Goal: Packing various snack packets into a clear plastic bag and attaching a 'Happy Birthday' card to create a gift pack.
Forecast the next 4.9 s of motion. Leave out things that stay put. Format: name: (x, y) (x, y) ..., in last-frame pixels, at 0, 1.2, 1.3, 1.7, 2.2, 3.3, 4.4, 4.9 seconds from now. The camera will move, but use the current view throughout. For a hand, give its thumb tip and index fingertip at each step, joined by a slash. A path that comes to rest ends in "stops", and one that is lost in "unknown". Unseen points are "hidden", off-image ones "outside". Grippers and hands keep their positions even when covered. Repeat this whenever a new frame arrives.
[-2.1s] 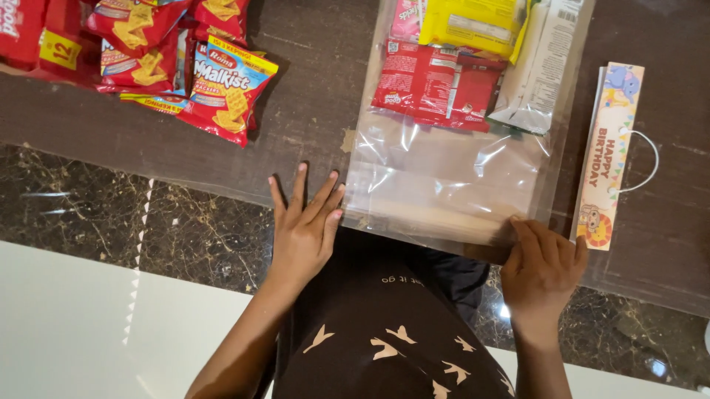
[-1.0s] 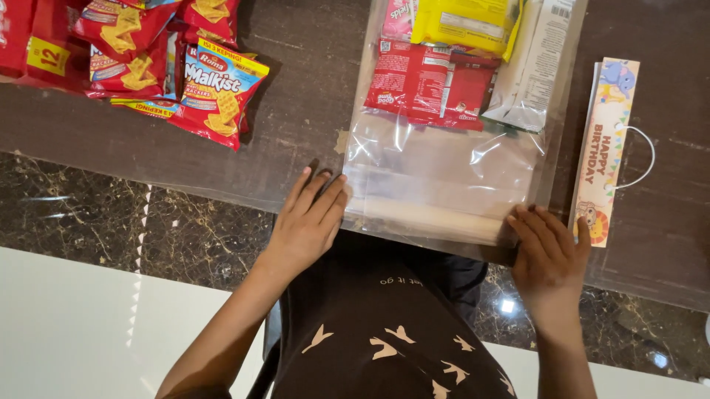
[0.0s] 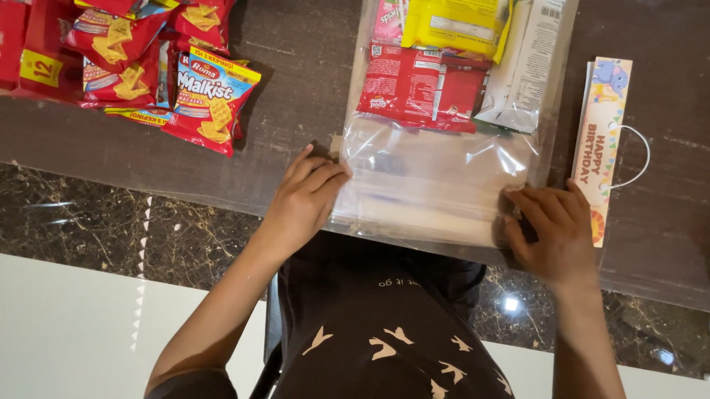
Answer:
left hand: (337, 185)/(349, 173) (346, 169)/(344, 146) (348, 169)/(348, 146) (424, 197)/(414, 165) (434, 205)/(427, 161) (350, 146)/(345, 120) (350, 147)/(357, 127) (360, 148)/(364, 135)
right hand: (508, 215)/(510, 194) (529, 179)/(525, 176) (525, 176)/(523, 175) (515, 175)/(519, 172) (525, 181)/(523, 172) (526, 174)/(525, 166) (520, 169)/(523, 160) (515, 167)/(517, 160)

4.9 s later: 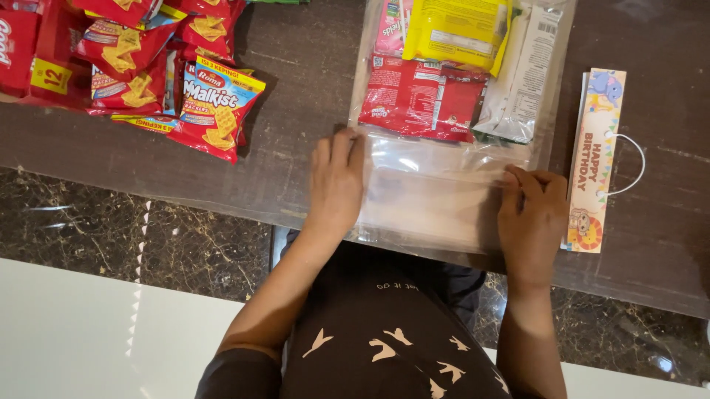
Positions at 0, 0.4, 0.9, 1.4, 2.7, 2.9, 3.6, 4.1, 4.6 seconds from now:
left hand: (360, 155)/(364, 142) (386, 168)/(393, 155) (432, 200)/(411, 160) (451, 208)/(440, 168) (444, 206)/(432, 171) (444, 206)/(432, 172) (444, 209)/(432, 176) (446, 207)/(432, 177) (397, 195)/(395, 175)
right hand: (511, 175)/(513, 168) (494, 175)/(511, 169) (501, 186)/(485, 177) (458, 203)/(446, 169) (522, 226)/(512, 190) (519, 218)/(513, 190) (499, 202)/(503, 201) (485, 205)/(444, 172) (477, 203)/(443, 175)

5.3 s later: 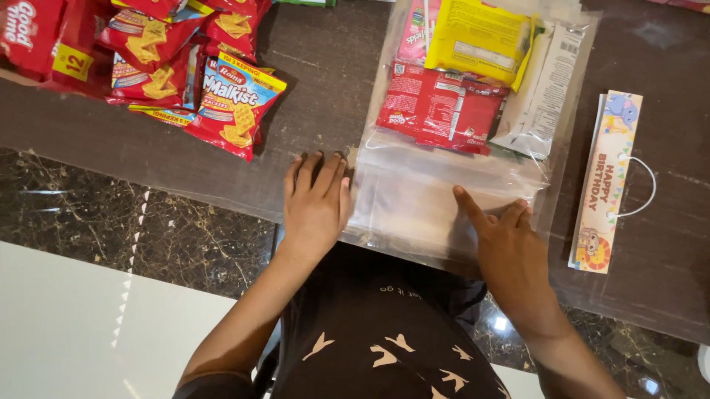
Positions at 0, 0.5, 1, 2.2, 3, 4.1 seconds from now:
clear plastic bag filled with snacks: (470, 99) (473, 99) (475, 96) (480, 90) (480, 88) (476, 86)
left hand: (345, 180)/(343, 162) (437, 198)/(447, 181) (433, 187)/(447, 168) (442, 170)/(455, 158) (436, 165)/(448, 156) (368, 138)/(390, 133)
right hand: (491, 216)/(457, 189) (495, 215)/(460, 187) (470, 203)/(495, 160) (501, 180)/(497, 163) (520, 192)/(515, 172) (548, 187)/(531, 184)

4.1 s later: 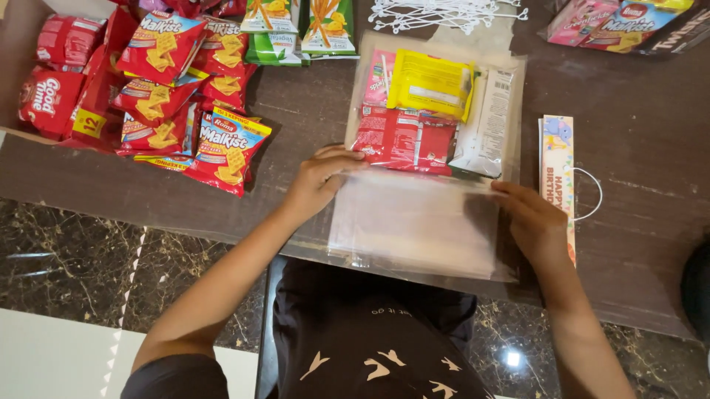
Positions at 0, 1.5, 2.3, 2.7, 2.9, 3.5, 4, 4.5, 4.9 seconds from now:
clear plastic bag filled with snacks: (433, 120) (460, 106) (464, 100) (463, 104) (460, 103) (462, 102) (449, 105) stops
Happy Birthday header card with white loop handle: (558, 191) (558, 191) (558, 191) (558, 191) (558, 191) outside outside outside outside
left hand: (347, 170)/(365, 164) outside/(377, 16) (414, 16)/(419, 13) (412, 23)/(414, 17) (410, 22)/(413, 16) (418, 20)/(419, 18) (428, 26)/(440, 10) (431, 28)/(427, 31) (432, 30)/outside
right hand: (507, 200)/(492, 198) (615, 47)/(608, 32) (609, 47)/(611, 30) (650, 134)/(656, 120) (567, 245)/(594, 242) outside outside outside outside

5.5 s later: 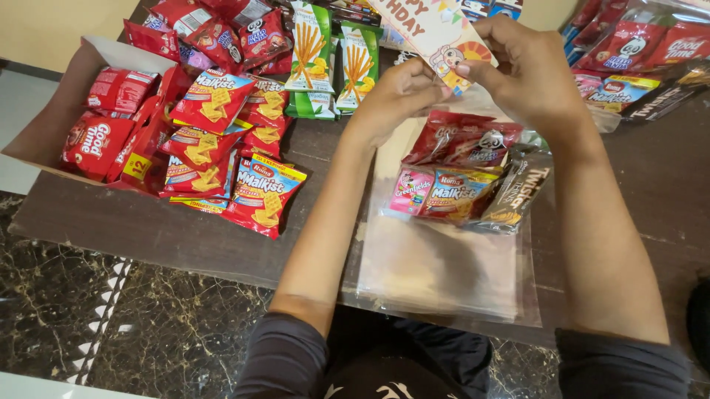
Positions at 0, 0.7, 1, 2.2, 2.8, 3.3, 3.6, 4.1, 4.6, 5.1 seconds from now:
clear plastic bag filled with snacks: (472, 157) (473, 158) (475, 158) (489, 167) stops
Happy Birthday header card with white loop handle: (413, 18) (410, 31) (433, 53) (476, 76) (510, 99) (514, 94) (523, 108) (540, 118) (545, 121) (546, 124)
left hand: (448, 91)/(441, 85) (441, 92)/(438, 88) (442, 94)/(441, 84) (444, 93)/(447, 84) (439, 90)/(441, 78) (437, 85)/(435, 85) (436, 85)/(438, 79) (431, 84)/(436, 78) (428, 88)/(432, 85) (438, 78)/(436, 83)
right hand: (460, 67)/(461, 43) (474, 87)/(479, 70) (505, 102)/(504, 84) (566, 128)/(564, 99) (599, 154)/(594, 121) (598, 149)/(608, 115) (602, 158)/(611, 120) (625, 158)/(631, 126) (628, 159)/(631, 131) (631, 161)/(635, 128)

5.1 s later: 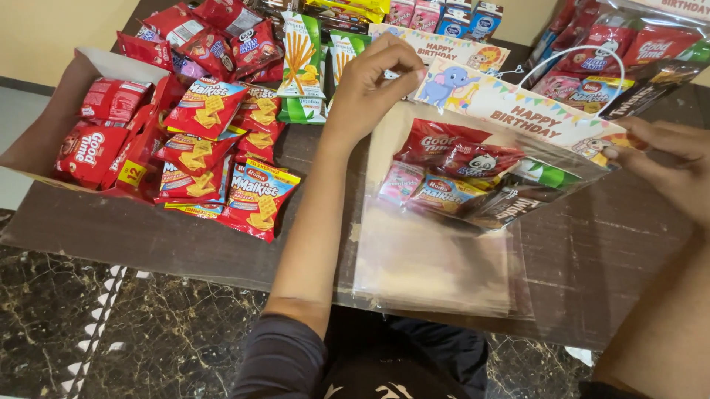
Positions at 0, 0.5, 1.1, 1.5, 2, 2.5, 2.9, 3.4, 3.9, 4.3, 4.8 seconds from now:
Happy Birthday header card with white loop handle: (527, 115) (523, 103) (524, 102) (525, 101) (522, 97) (523, 102) (523, 102) (525, 101) (520, 101) stops
left hand: (424, 75)/(423, 80) (423, 66)/(421, 77) (420, 63)/(415, 70) (416, 62)/(415, 66) (411, 63)/(415, 64) (420, 66)/(416, 69) (420, 68)/(415, 72) stops
right hand: (610, 151)/(612, 121) (609, 140)/(610, 112) (599, 135)/(631, 129) (611, 132)/(642, 115) (605, 130)/(651, 111) (634, 133)/(645, 127) (635, 133)/(644, 127) (624, 135)/(653, 119) (617, 131)/(637, 125) (620, 125)/(631, 116) (632, 117)/(659, 118)

